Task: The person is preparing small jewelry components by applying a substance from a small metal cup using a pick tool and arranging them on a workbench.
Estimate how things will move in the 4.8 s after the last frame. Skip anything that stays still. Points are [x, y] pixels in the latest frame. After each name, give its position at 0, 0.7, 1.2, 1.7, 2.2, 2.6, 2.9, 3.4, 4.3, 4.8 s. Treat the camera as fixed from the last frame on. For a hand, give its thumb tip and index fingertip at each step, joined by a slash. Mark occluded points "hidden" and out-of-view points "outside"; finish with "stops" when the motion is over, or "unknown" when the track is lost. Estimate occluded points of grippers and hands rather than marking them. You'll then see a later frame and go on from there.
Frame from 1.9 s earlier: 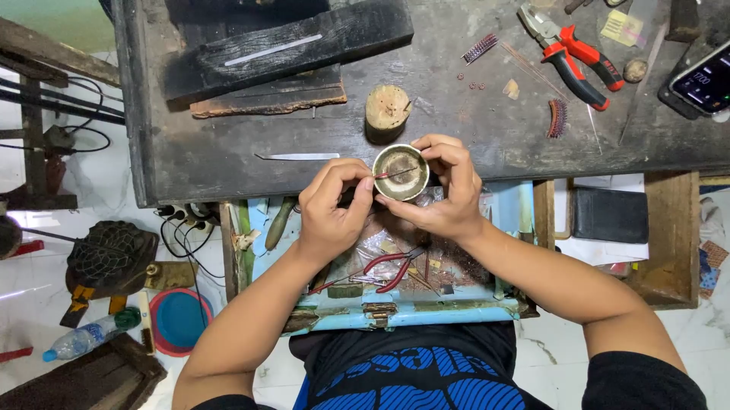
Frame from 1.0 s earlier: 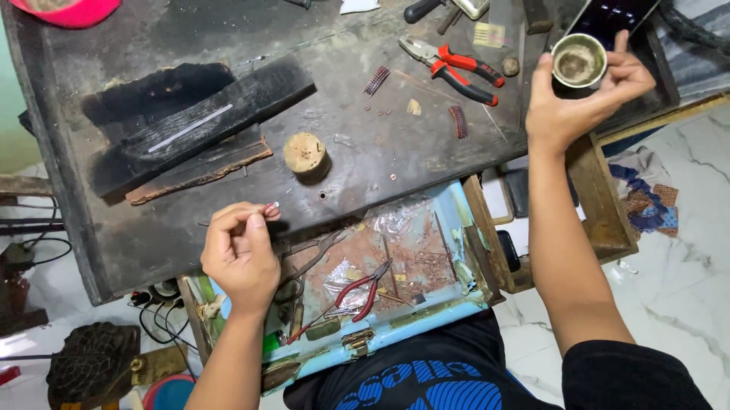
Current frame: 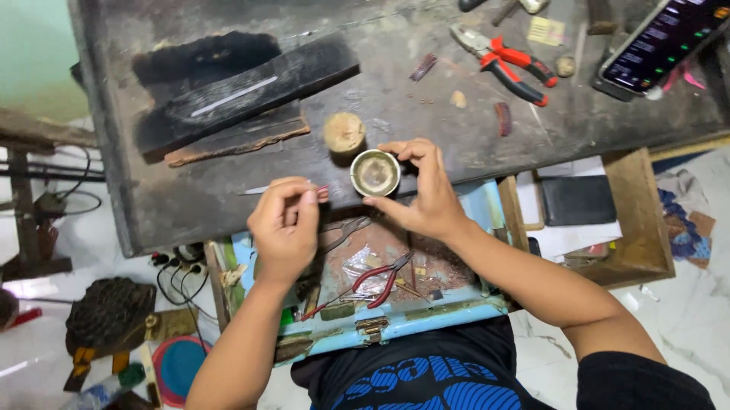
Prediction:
small round metal cup: [375, 174] [376, 168] [376, 168] [376, 168] [376, 168] [376, 168] [377, 170] [369, 193] outside outside
thin red pick: [324, 190] [346, 202] [336, 197] [331, 181] [324, 178] stops
left hand: [306, 190]/[310, 191] [330, 202]/[332, 205] [318, 200]/[321, 202] [309, 184]/[311, 184] [304, 184]/[302, 178] [306, 184]/[304, 179] [325, 189]/[320, 178] [367, 221]/[339, 170] outside outside
right hand: [366, 199]/[402, 163] [379, 194]/[384, 178] [392, 200]/[392, 187] [384, 275]/[368, 250] [390, 199]/[389, 187] [376, 202]/[384, 143] [376, 194]/[381, 141] [371, 219]/[383, 160] [456, 183]/[475, 158] [462, 175]/[480, 152]

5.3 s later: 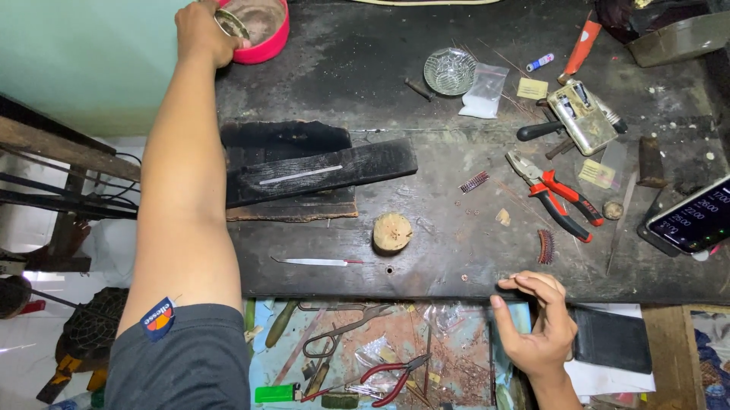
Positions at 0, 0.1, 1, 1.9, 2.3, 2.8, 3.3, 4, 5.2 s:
small round metal cup: [230, 25] [230, 25] [215, 38] [351, 293] [405, 364] [396, 353] [411, 337] [434, 327] [401, 298]
small dark-red-handled pliers: outside outside outside outside outside outside [400, 403] [340, 351] [357, 324]
left hand: [248, 41]/[223, 2] [249, 41]/[223, 6] [233, 45]/[202, 25] [361, 336]/[341, 262] [406, 406]/[403, 325] [400, 392]/[391, 314] [410, 402]/[405, 360] [342, 321]/[339, 323] [348, 299]/[348, 297]
right hand: [498, 296]/[519, 281] [498, 295]/[520, 280] [502, 304]/[524, 288] [442, 360]/[471, 304] [403, 400]/[429, 321] [396, 389]/[414, 301] [407, 368]/[430, 300] [422, 351]/[457, 291] [396, 323]/[424, 279]

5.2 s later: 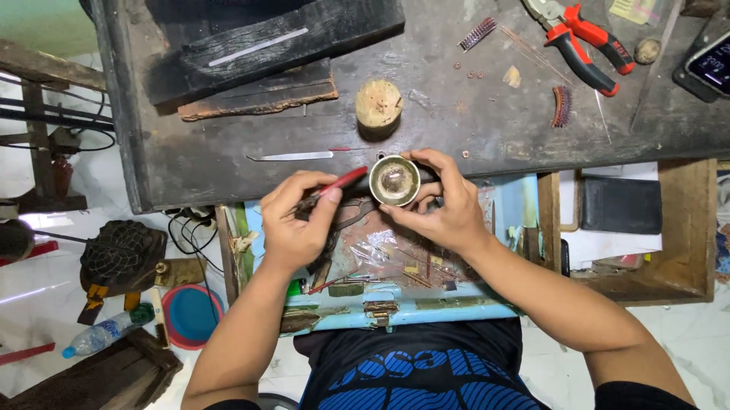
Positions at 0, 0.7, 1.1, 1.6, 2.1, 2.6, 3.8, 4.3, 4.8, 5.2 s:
small dark-red-handled pliers: [332, 190] [365, 192] [368, 194] [371, 193] [374, 198] [374, 194] [354, 196] [353, 189] [350, 191] [365, 193]
left hand: [334, 185]/[334, 183] [375, 191]/[380, 184] [378, 192]/[383, 184] [380, 195]/[385, 187] [382, 198]/[387, 190] [376, 194]/[381, 185] [365, 193]/[369, 188] [361, 186]/[367, 182] [356, 188]/[362, 186] [375, 192]/[381, 187]

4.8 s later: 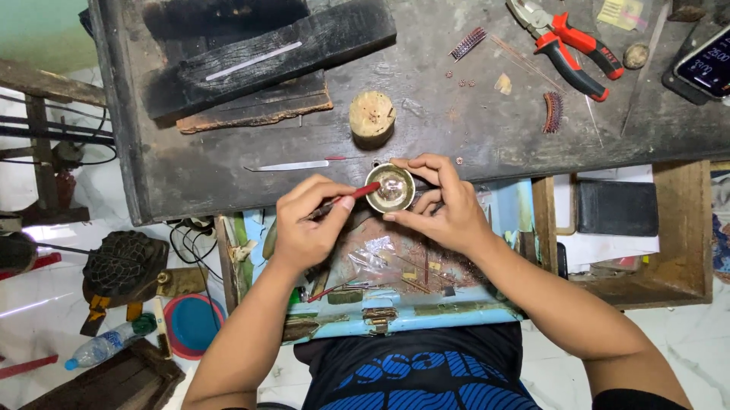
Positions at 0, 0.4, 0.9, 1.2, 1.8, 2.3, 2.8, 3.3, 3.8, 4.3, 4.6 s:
small dark-red-handled pliers: [343, 199] [357, 201] [362, 197] [362, 205] [363, 199] [364, 205] [361, 208] [360, 213] [351, 214] [355, 208] [359, 198]
left hand: [350, 196]/[356, 193] [368, 199]/[374, 195] [369, 195]/[375, 189] [371, 200]/[378, 195] [370, 197]/[377, 189] [372, 203]/[379, 195] [370, 206]/[378, 200] [369, 209]/[374, 206] [362, 208]/[367, 207] [363, 203]/[370, 202] [367, 198]/[373, 192]

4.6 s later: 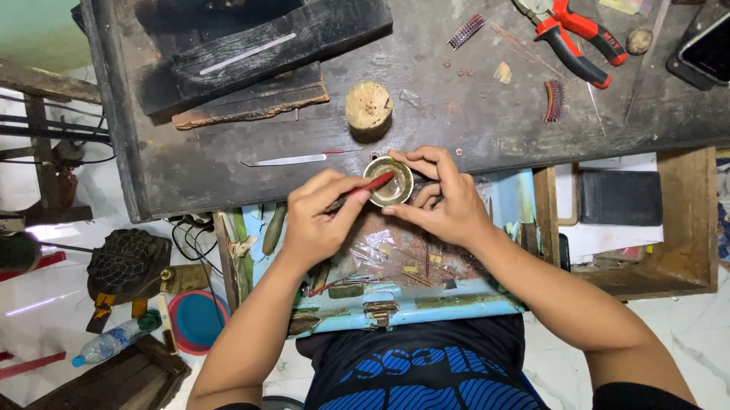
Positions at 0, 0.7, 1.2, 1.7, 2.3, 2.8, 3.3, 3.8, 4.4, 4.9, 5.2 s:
small dark-red-handled pliers: [356, 191] [350, 191] [355, 197] [361, 197] [355, 193] [352, 192] [361, 202] [348, 205] [361, 195] [356, 191] [363, 198]

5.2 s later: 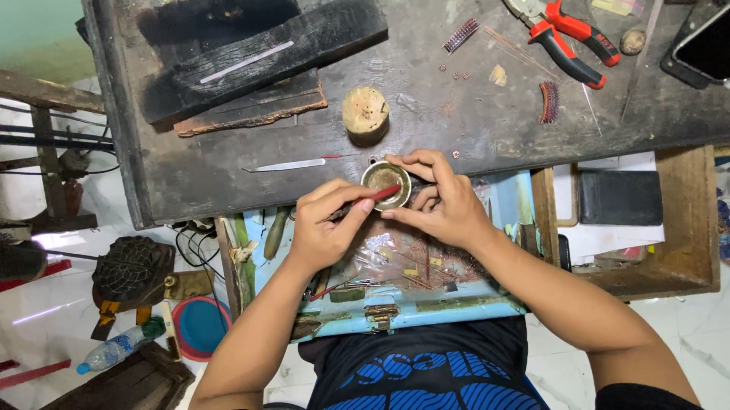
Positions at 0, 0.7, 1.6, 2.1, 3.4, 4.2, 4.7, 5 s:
small dark-red-handled pliers: [360, 202] [361, 200] [354, 193] [351, 190] [365, 206] [358, 208] [361, 214] [356, 210]
left hand: [367, 195]/[374, 189] [371, 197]/[378, 189] [361, 192]/[367, 182] [356, 189]/[364, 180] [376, 207]/[383, 199] [365, 207]/[373, 202] [368, 214]/[375, 208] [360, 209]/[369, 203]

